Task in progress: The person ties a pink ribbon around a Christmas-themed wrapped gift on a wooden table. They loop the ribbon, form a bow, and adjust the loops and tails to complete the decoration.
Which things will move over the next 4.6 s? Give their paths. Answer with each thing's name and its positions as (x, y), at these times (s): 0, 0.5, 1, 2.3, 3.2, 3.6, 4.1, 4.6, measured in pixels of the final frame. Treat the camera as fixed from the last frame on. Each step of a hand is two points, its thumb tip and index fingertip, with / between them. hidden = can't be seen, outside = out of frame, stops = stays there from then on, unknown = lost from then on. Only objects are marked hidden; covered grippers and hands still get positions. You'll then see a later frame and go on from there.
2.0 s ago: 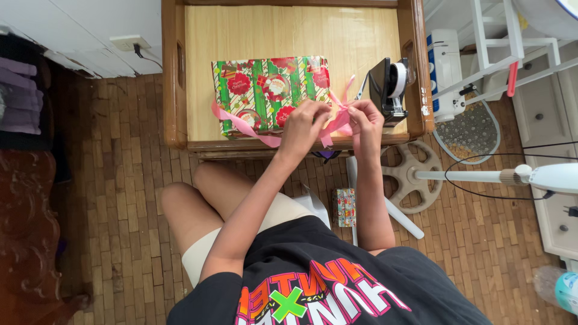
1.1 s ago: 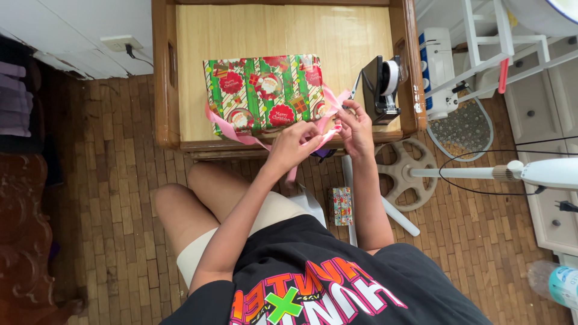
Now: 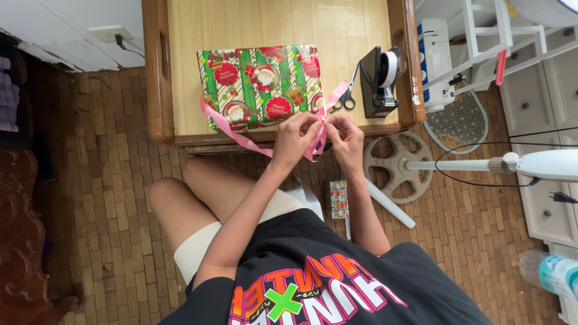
Christmas-wrapped gift box: (260, 86) (260, 86) (260, 86) (260, 86) (260, 86) (260, 86) (260, 86) (262, 68)
pink ribbon: (319, 130) (317, 136) (318, 136) (308, 144) (297, 151) (270, 141) (335, 108) (317, 130)
left hand: (320, 123)/(316, 122) (319, 127)/(317, 121) (313, 122)/(315, 125) (303, 140)/(307, 134) (288, 159)/(291, 164) (282, 148)/(270, 139) (227, 122)/(184, 113) (248, 125)/(221, 106)
right hand: (328, 125)/(328, 123) (327, 129)/(327, 127) (329, 126)/(329, 120) (320, 140)/(321, 129) (344, 124)/(342, 123) (355, 123)/(357, 118) (342, 117)/(345, 112) (334, 65)/(320, 76)

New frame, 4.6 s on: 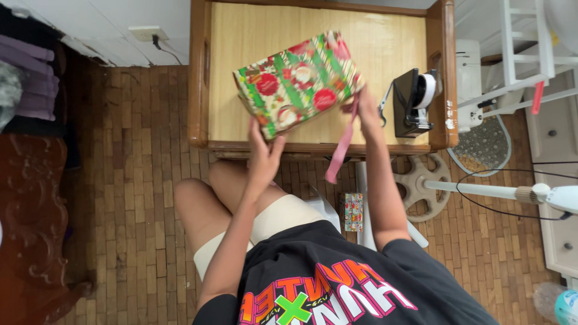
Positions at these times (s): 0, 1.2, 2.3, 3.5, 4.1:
Christmas-wrapped gift box: (299, 84) (309, 72) (316, 76) (315, 79) (332, 68)
pink ribbon: (343, 144) (308, 24) (316, 91) (321, 84) (369, 82)
left hand: (281, 138)/(255, 117) (298, 132)/(296, 110) (296, 152)/(282, 143) (283, 157)/(284, 149) (281, 161)/(283, 151)
right hand: (367, 83)/(350, 92) (327, 53)/(315, 40) (311, 176)/(309, 164) (322, 139)/(338, 116) (358, 95)/(372, 89)

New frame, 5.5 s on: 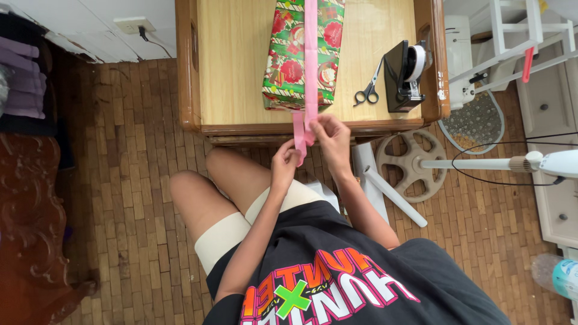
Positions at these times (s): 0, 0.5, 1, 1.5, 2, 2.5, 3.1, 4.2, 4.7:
Christmas-wrapped gift box: (305, 50) (305, 50) (307, 42) (273, 41) (277, 54) stops
pink ribbon: (311, 81) (309, 76) (312, 72) (297, 52) (304, 45) (307, 50) (314, 50) (304, 55) (313, 64)
left hand: (299, 151)/(299, 140) (302, 129)/(302, 102) (304, 96)/(299, 51) (312, 80)/(283, 58) (253, 55)/(257, 44) (305, 21)/(299, 21) (309, 42)/(312, 18) (303, 61)/(307, 36) (314, 53)/(324, 45)
right hand: (313, 121)/(312, 119) (303, 129)/(305, 126) (296, 113)/(301, 103) (321, 88)/(324, 82) (348, 58)/(347, 53) (314, 91)/(315, 80) (336, 85)/(327, 75) (316, 71)/(313, 57) (330, 53)/(337, 35)

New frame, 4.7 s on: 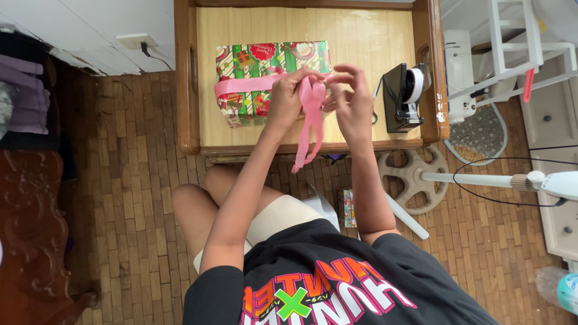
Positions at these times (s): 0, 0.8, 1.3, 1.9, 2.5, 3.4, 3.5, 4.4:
pink ribbon: (311, 93) (290, 79) (298, 86) (278, 86) (281, 90) (288, 90) (291, 89) (302, 91)
left hand: (312, 82)/(322, 75) (251, 103)/(266, 93) (255, 131)/(248, 128) (254, 130)/(252, 132) (265, 129)/(261, 136) (263, 135)/(259, 132) (265, 136)/(261, 134) (267, 137)/(263, 136)
right hand: (328, 84)/(335, 67) (327, 52)/(324, 52) (336, 66)/(326, 67) (288, 49)/(283, 26) (280, 49)/(286, 40) (274, 54)/(277, 42) (277, 47)/(282, 33) (309, 62)/(315, 50)

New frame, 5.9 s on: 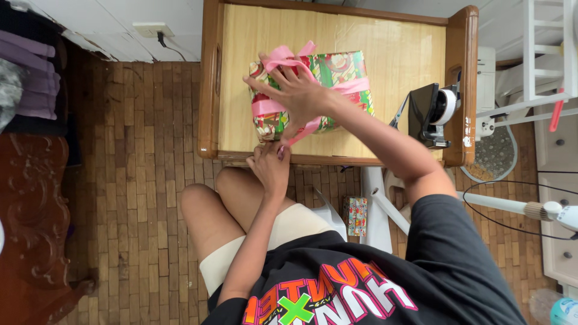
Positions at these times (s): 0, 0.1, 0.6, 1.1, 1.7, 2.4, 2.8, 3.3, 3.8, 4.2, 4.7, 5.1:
Christmas-wrapped gift box: (312, 94) (311, 94) (314, 93) (321, 103) (327, 108) (314, 103) stops
pink ribbon: (312, 122) (312, 121) (292, 104) (292, 111) (314, 52) (336, 87) (333, 89) (330, 91) (338, 75) (339, 93) (320, 90) (342, 126)
left hand: (286, 147)/(282, 147) (286, 146)/(282, 145) (284, 145)/(280, 141) (279, 111)/(283, 103) (311, 62)/(323, 54) (329, 53)/(339, 50) (337, 47)/(347, 44) (336, 51)/(347, 46) (311, 64)/(321, 57) (334, 125)/(332, 99) (329, 108)/(326, 100) (322, 88)/(321, 82)
right hand: (292, 145)/(245, 80) (290, 140)/(242, 80) (291, 135)/(262, 86) (311, 147)/(279, 94) (296, 147)/(276, 118) (357, 93)/(387, 65) (316, 105)/(342, 49) (312, 101)/(333, 54) (344, 52)/(343, 57) (363, 17)/(343, 16) (341, 61)/(339, 66) (346, 176)/(340, 170)

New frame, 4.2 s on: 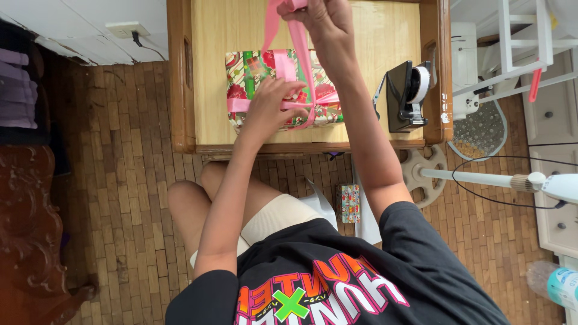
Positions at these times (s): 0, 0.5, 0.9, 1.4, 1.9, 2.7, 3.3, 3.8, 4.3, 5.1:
pink ribbon: (305, 77) (288, 75) (313, 110) (310, 104) (298, 100) (286, 108) (288, 111) (293, 31) (271, 51) (294, 129)
left hand: (306, 110)/(302, 84) (300, 94)/(297, 86) (291, 74)/(290, 67) (312, 42)/(310, 29) (285, 63)/(272, 38) (273, 57)/(272, 49) (274, 62)/(273, 50) (273, 62)/(270, 48) (279, 62)/(274, 53) (287, 63)/(290, 59)
right hand: outside (302, 43)/(302, 49) (320, 159)/(314, 154) (300, 64)/(298, 47) (298, 41)/(291, 40) (289, 3)/(283, 7) (284, 3)/(280, 6) (297, 17)/(289, 13) (268, 37)/(261, 33) (316, 136)/(317, 136)

